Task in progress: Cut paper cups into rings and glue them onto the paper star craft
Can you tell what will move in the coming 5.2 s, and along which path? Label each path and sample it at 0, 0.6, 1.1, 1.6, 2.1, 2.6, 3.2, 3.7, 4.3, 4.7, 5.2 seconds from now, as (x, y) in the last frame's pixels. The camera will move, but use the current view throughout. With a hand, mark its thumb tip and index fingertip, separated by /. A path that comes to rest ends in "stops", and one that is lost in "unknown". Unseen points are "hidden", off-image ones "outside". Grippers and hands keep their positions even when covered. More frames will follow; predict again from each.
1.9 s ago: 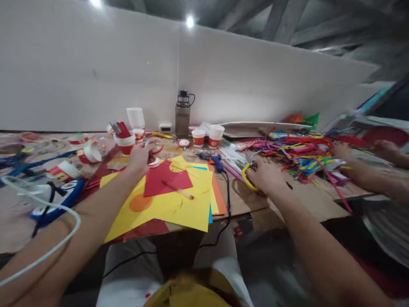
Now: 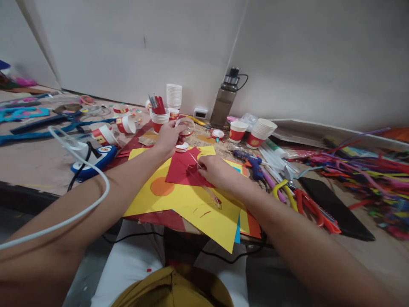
red and white paper cup ring: (185, 127) (185, 125) (186, 126) (186, 127) (198, 145) (194, 139) (192, 138) (185, 130) stops
thin paper cup strip: (195, 160) (206, 262) hidden hidden hidden hidden hidden hidden hidden hidden hidden
left hand: (188, 127)/(185, 126) (188, 125)/(186, 124) (189, 125)/(186, 125) (189, 126)/(186, 125) (200, 141)/(198, 141) (197, 138)/(195, 137) (197, 138)/(194, 137) (191, 129)/(187, 128) stops
right hand: (200, 170)/(199, 173) (228, 235)/(206, 215) (206, 163)/(207, 163) (206, 152)/(204, 157) (199, 158)/(197, 155) (214, 150)/(211, 154) (209, 152)/(207, 151) (204, 159)/(204, 158) (203, 160)/(201, 162) (202, 161)/(201, 162) (209, 157)/(208, 158)

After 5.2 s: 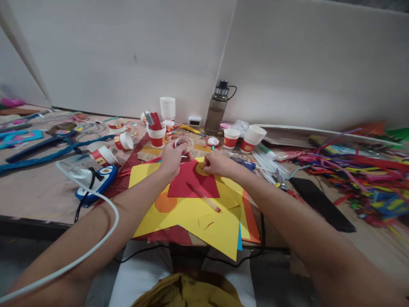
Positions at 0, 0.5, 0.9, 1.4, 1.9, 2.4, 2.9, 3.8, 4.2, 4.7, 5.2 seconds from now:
red and white paper cup ring: (184, 146) (185, 145) (184, 146) (190, 150) (208, 160) (209, 154) (209, 156) (183, 135) (185, 137) (197, 180) (194, 174)
red pen: (203, 197) (203, 197) (203, 197) (203, 197) (203, 197) (203, 197) (203, 197) (200, 188) (202, 172) hidden hidden
left hand: (190, 144)/(187, 142) (190, 144)/(187, 143) (191, 143)/(187, 141) (200, 149)/(196, 149) (209, 153)/(211, 161) (208, 151)/(206, 157) (208, 153)/(207, 155) (181, 131)/(180, 133) (185, 130)/(186, 134) (200, 180)/(197, 176) (186, 165)/(186, 149)
right hand: (207, 168)/(207, 168) (204, 169)/(203, 168) (213, 170)/(212, 171) (203, 170)/(202, 170) (206, 171)/(203, 157) (209, 167)/(207, 149) (217, 156)/(216, 154) (204, 192)/(201, 192) (210, 168)/(206, 167) (211, 167)/(208, 166) (211, 180)/(209, 178)

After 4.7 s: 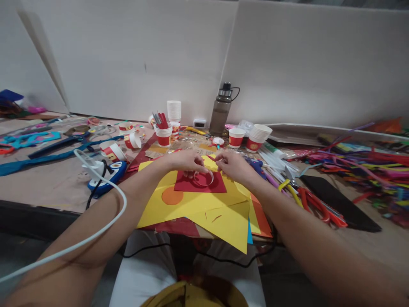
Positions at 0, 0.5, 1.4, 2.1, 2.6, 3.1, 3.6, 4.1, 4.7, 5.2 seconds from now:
yellow-handled scissors: (289, 188) (289, 188) (289, 188) (293, 191) (311, 149) (234, 150) (247, 151) (238, 153) (230, 156) (229, 154)
white paper cup base: (187, 155) (187, 155) hidden (205, 137) (204, 140) (216, 150) (226, 152) (213, 134) stops
left hand: (206, 174)/(203, 171) (192, 162)/(191, 148) (204, 140)/(199, 139) (204, 132)/(208, 134) (212, 148)/(207, 131) (224, 161)/(221, 139) (227, 159)/(232, 142) (215, 138)/(214, 124) (212, 138)/(208, 124) (212, 138)/(209, 125)
right hand: (217, 163)/(214, 163) (217, 176)/(215, 174) (286, 169)/(282, 170) (286, 190)/(297, 188) (284, 156)/(298, 135) (225, 152)/(228, 138) (231, 150)/(234, 139) unknown

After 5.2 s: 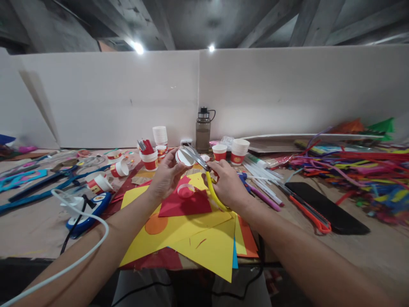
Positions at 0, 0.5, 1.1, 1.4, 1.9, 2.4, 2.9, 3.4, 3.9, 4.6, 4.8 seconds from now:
left hand: (185, 161)/(183, 148) (179, 158)/(183, 150) (180, 159)/(187, 154) (175, 155)/(185, 152) (177, 155)/(186, 153) (172, 149)/(183, 153) (172, 148)/(184, 153) (173, 149)/(185, 155) (170, 146)/(184, 151) stops

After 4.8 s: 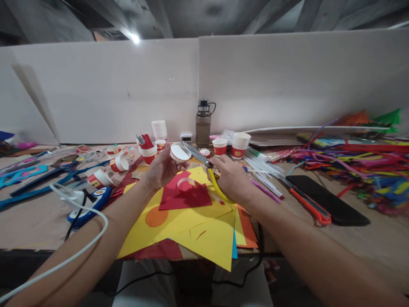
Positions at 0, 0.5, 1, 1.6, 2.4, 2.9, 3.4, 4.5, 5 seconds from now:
left hand: (169, 139)/(184, 147) (171, 141)/(182, 145) (169, 139)/(182, 146) (171, 140)/(186, 149) (176, 146)/(185, 150) (174, 144)/(183, 150) (174, 143)/(185, 148) (174, 145)/(187, 151) (172, 141)/(188, 150)

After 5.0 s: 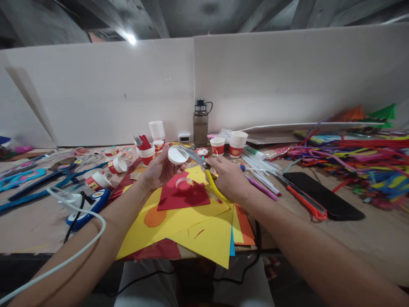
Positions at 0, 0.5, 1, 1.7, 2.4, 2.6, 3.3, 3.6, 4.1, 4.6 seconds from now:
yellow-handled scissors: (206, 171) (207, 170) (207, 170) (206, 171) (207, 172) (215, 164) (218, 163) (217, 163) (215, 163) (209, 167)
white paper cup base: (178, 154) (180, 156) (177, 154) (179, 157) (176, 159) (184, 159) (187, 161) (181, 155) (178, 153) (183, 153)
left hand: (169, 142)/(185, 150) (171, 144)/(184, 150) (168, 140)/(183, 150) (172, 143)/(185, 152) (171, 144)/(184, 156) (182, 162)/(186, 149) (186, 167)/(188, 150) (174, 152)/(184, 146) (170, 145)/(184, 152) (189, 162)/(181, 145)
right hand: (209, 173)/(204, 162) (208, 173)/(204, 161) (209, 174)/(204, 162) (208, 174)/(203, 162) (207, 174)/(202, 167) (210, 164)/(210, 166) (210, 163)/(213, 167) (209, 164)/(213, 168) (209, 164)/(212, 169) (202, 171)/(205, 162)

